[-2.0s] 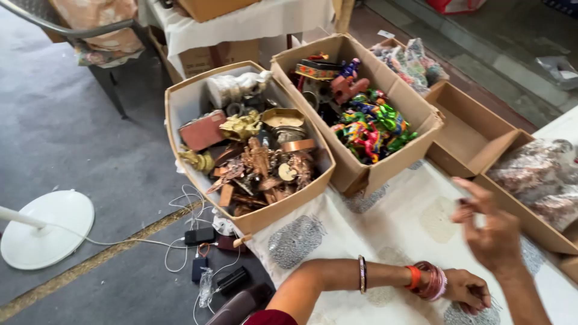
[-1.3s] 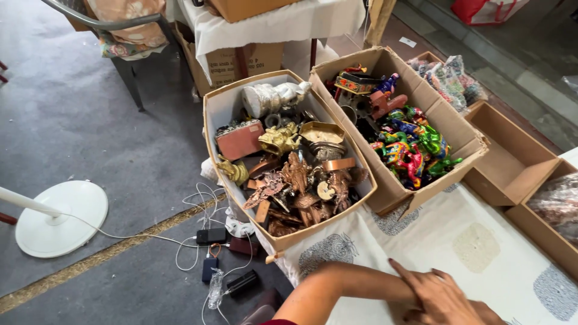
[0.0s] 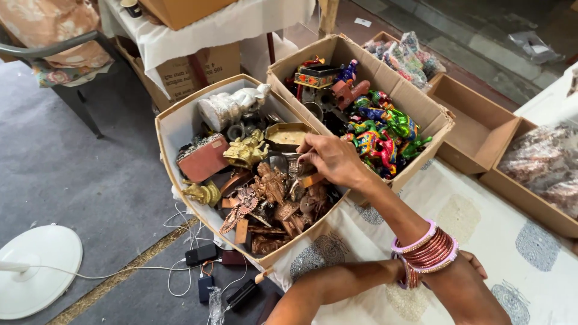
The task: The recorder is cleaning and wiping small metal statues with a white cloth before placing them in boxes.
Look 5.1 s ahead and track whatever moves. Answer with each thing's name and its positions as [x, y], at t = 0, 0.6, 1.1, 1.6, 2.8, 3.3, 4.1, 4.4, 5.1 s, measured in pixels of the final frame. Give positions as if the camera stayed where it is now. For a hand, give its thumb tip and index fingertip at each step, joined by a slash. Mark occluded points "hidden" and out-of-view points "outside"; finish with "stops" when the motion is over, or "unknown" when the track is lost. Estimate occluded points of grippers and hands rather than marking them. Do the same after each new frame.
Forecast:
small bronze metal statue: [301, 170] [334, 127] [488, 235] [486, 260] [498, 279] [468, 284] [472, 281] [456, 284] [456, 275]
white wiping cloth: hidden outside outside outside [558, 303] [507, 271] [499, 296] [488, 260] [495, 264]
left hand: [418, 295]/[415, 294] [483, 289]/[481, 289] [449, 221]/[467, 238] [465, 228]/[472, 236] [492, 288]/[521, 274] [466, 272]/[489, 260] [466, 265]/[478, 259] [470, 265]/[476, 257] [470, 261]/[478, 255]
right hand: [304, 159]/[304, 152] [371, 113]/[372, 108] [545, 239]/[546, 237] [529, 289]/[538, 292] [561, 322]/[574, 300] [514, 286]/[510, 261] [491, 318]/[498, 286] [496, 275]/[497, 251] [511, 278]/[512, 255]

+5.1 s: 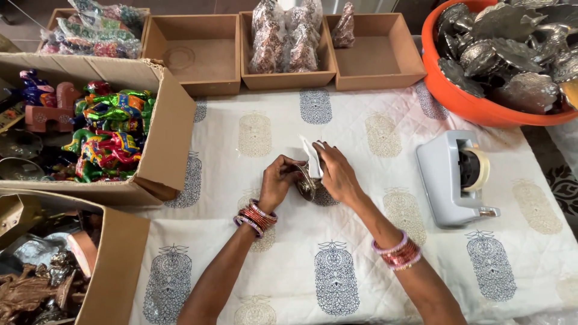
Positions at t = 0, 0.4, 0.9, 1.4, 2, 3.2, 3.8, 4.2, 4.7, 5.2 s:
small bronze metal statue: [307, 184] [311, 189] [323, 170] [328, 170] [330, 167] [322, 177] stops
white wiping cloth: [312, 160] [307, 170] [311, 180] [309, 184] [310, 185] [357, 179] [353, 189] [352, 184] [359, 179] [362, 181]
right hand: [326, 163]/[317, 143] [315, 172]/[318, 148] [318, 195]/[315, 170] [320, 200]/[318, 174] [322, 196]/[320, 172] [348, 169]/[347, 164] [347, 164]/[353, 163] [344, 160]/[353, 162] [350, 166]/[346, 161] [350, 164]/[349, 160]

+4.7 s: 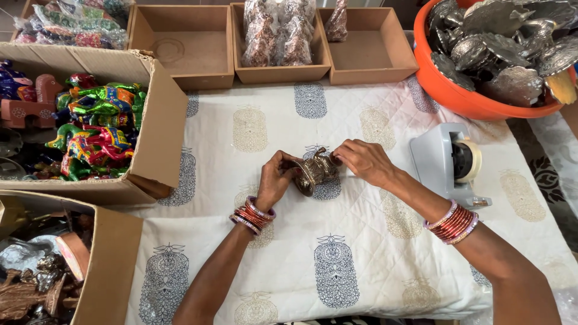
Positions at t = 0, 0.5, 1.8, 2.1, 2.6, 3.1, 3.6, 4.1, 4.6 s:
small bronze metal statue: [316, 171] [317, 171] [312, 177] [313, 165] [308, 174] [314, 177] [313, 176] [312, 177] [321, 157]
white wiping cloth: [351, 172] [354, 173] [303, 149] [316, 169] [308, 167] [299, 157] [303, 148] [315, 161] [316, 177]
right hand: [342, 159]/[338, 154] [342, 157]/[341, 153] [310, 148]/[308, 132] [322, 179]/[322, 152] [311, 167]/[305, 145] [301, 153]/[301, 138] [308, 147]/[310, 124] [325, 162]/[322, 138] [329, 182]/[323, 155]

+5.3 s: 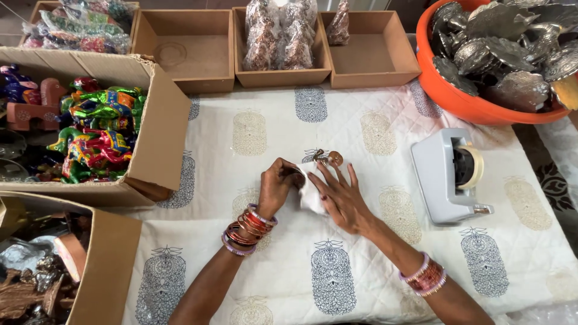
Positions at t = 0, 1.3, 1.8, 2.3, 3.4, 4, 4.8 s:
small bronze metal statue: [320, 166] [319, 165] [318, 165] [309, 184] [302, 187] [303, 191] [298, 181]
white wiping cloth: [312, 188] [311, 187] [312, 189] [309, 173] [292, 172] [291, 171] [297, 172]
left hand: [295, 176]/[295, 169] [295, 175]/[296, 169] [296, 174]/[296, 168] [294, 177]/[298, 160] [284, 178]/[285, 157] [293, 177]/[294, 167] [291, 176]/[294, 162]
right hand: [325, 195]/[312, 173] [315, 203]/[316, 171] [321, 206]/[321, 172] [312, 171]/[305, 150] [297, 169]/[294, 155] [291, 168]/[294, 156] [295, 187]/[301, 156]

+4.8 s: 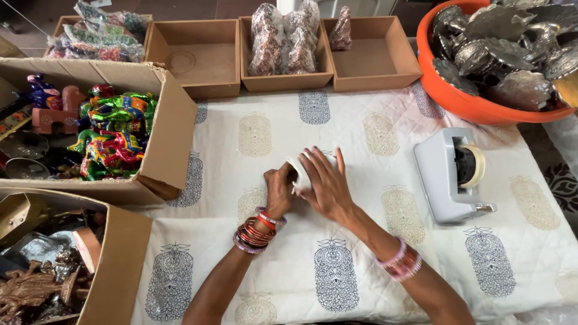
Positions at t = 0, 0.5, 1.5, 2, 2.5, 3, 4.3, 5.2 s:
small bronze metal statue: [301, 183] [310, 194] [314, 171] [306, 172] [298, 174] [300, 171] [303, 169] [299, 174]
white wiping cloth: [299, 174] [295, 177] [307, 186] [292, 172] [303, 166] [315, 162] [318, 178] [313, 168]
left hand: [294, 178]/[296, 164] [293, 179]/[294, 161] [294, 174]/[300, 166] [294, 184]/[289, 165] [289, 170]/[295, 144] [283, 163]/[285, 150] [284, 167]/[284, 159] [284, 167]/[285, 158]
right hand: [296, 188]/[303, 159] [293, 170]/[297, 155] [305, 213]/[311, 174] [287, 174]/[290, 153] [294, 189]/[306, 155] [307, 207]/[312, 172] [305, 211]/[312, 169] [303, 202]/[307, 159]

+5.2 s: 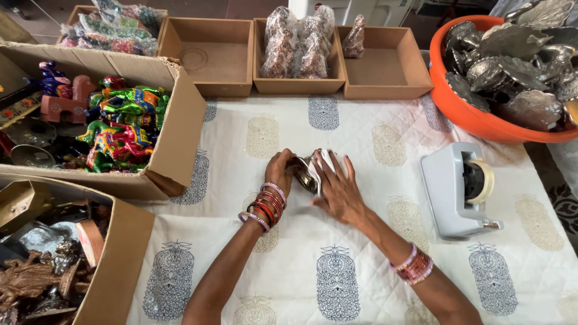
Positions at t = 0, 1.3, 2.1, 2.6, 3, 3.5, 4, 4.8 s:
white wiping cloth: [321, 169] [333, 178] [320, 170] [326, 184] [298, 160] [300, 161] [320, 179] [308, 163]
left hand: [292, 167]/[293, 158] [296, 170]/[303, 165] [298, 169]/[302, 163] [300, 171]/[301, 167] [298, 165]/[296, 158] [296, 167]/[293, 152] [306, 168]/[295, 153] [304, 178]/[303, 157]
right hand: [309, 202]/[315, 160] [314, 225]/[318, 181] [307, 204]/[313, 162] [308, 223]/[316, 177] [287, 187]/[287, 150] [294, 178]/[293, 147] [310, 207]/[313, 166] [303, 160]/[310, 131]

